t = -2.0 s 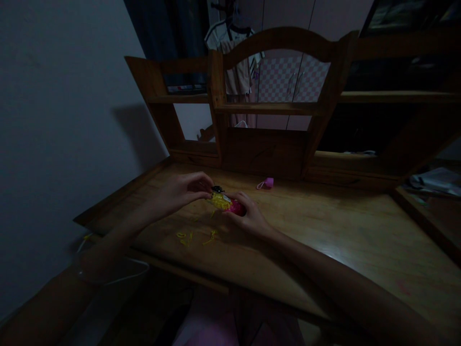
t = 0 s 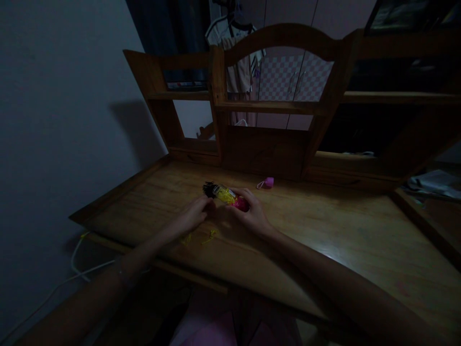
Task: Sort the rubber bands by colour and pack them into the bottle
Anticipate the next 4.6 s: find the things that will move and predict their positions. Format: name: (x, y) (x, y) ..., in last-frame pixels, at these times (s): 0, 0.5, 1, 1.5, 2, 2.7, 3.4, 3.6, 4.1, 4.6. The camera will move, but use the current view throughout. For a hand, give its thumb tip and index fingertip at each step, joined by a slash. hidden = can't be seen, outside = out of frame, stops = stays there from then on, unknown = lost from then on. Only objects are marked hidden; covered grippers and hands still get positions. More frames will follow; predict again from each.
clear plastic bottle: (232, 199) (232, 199) (231, 199) (231, 200) (231, 201) (232, 201) (231, 200) (231, 200) (232, 200) (224, 208)
bunch of yellow rubber bands: (202, 236) (202, 236) (214, 236) (187, 232) (187, 233) (188, 241) (207, 239) (209, 241) (211, 241) (213, 230)
left hand: (213, 214)/(216, 212) (213, 234)/(216, 229) (215, 236)/(215, 237) (186, 218)/(184, 216) (194, 222)/(192, 222) (184, 236)/(189, 238) (204, 237)/(204, 238) (204, 240)/(206, 240) (201, 245)/(206, 244) unknown
right hand: (229, 207)/(229, 191) (230, 207)/(228, 191) (230, 207)/(228, 190) (229, 208)/(227, 192) (229, 208)/(228, 192) (229, 208)/(228, 192) (229, 208)/(228, 193) (230, 208)/(227, 192) (230, 208)/(227, 192) (226, 217)/(220, 198)

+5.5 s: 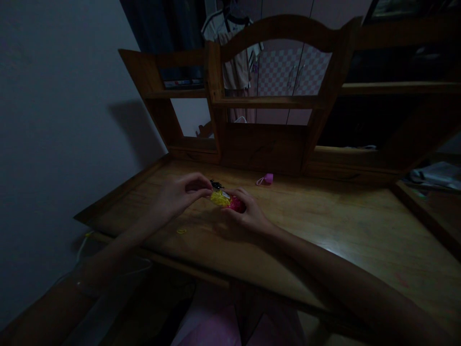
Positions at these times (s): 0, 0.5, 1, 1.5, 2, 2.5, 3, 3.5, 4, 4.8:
clear plastic bottle: (226, 200) (226, 199) (226, 201) (222, 204) (223, 204) (225, 213) (225, 205) (226, 210) (225, 201) (238, 188)
single yellow rubber band: (181, 232) (181, 232) (183, 222) (202, 199) hidden hidden hidden hidden hidden hidden
bunch of black rubber bands: (215, 185) (215, 185) (215, 185) (215, 185) (215, 185) (215, 185) (215, 185) (215, 185) (215, 185) (204, 182)
left hand: (215, 191)/(212, 190) (189, 209)/(188, 207) (187, 219)/(185, 222) (207, 198)/(207, 200) (210, 198)/(204, 184) (220, 211)/(223, 193) (214, 197)/(217, 189) (217, 205)/(225, 199) (207, 182)/(208, 180) (209, 199)/(217, 184)
right hand: (225, 210)/(222, 191) (225, 209)/(224, 191) (225, 209)/(223, 192) (225, 214)/(219, 195) (224, 215)/(219, 196) (222, 223)/(214, 204) (225, 214)/(219, 195) (223, 219)/(216, 200) (226, 210)/(223, 193) (243, 195)/(235, 185)

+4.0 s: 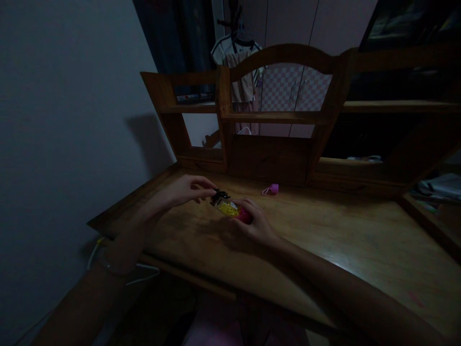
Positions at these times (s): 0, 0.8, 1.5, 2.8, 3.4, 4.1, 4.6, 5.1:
clear plastic bottle: (233, 210) (244, 197) (238, 199) (237, 187) (235, 187) (235, 190) (232, 192) (226, 194)
bunch of black rubber bands: (220, 196) (216, 194) (218, 197) (221, 184) (220, 185) (220, 185) (219, 192) (217, 191)
left hand: (217, 192)/(217, 189) (216, 208)/(223, 192) (218, 202)/(225, 198) (219, 186)/(224, 186) (221, 183)/(220, 184) (221, 185)/(220, 179) (225, 192)/(225, 174) (225, 195)/(231, 175)
right hand: (234, 219)/(231, 202) (250, 204)/(241, 194) (243, 204)/(234, 196) (239, 195)/(235, 183) (237, 196)/(231, 183) (236, 198)/(232, 185) (233, 201)/(225, 187) (223, 202)/(217, 187)

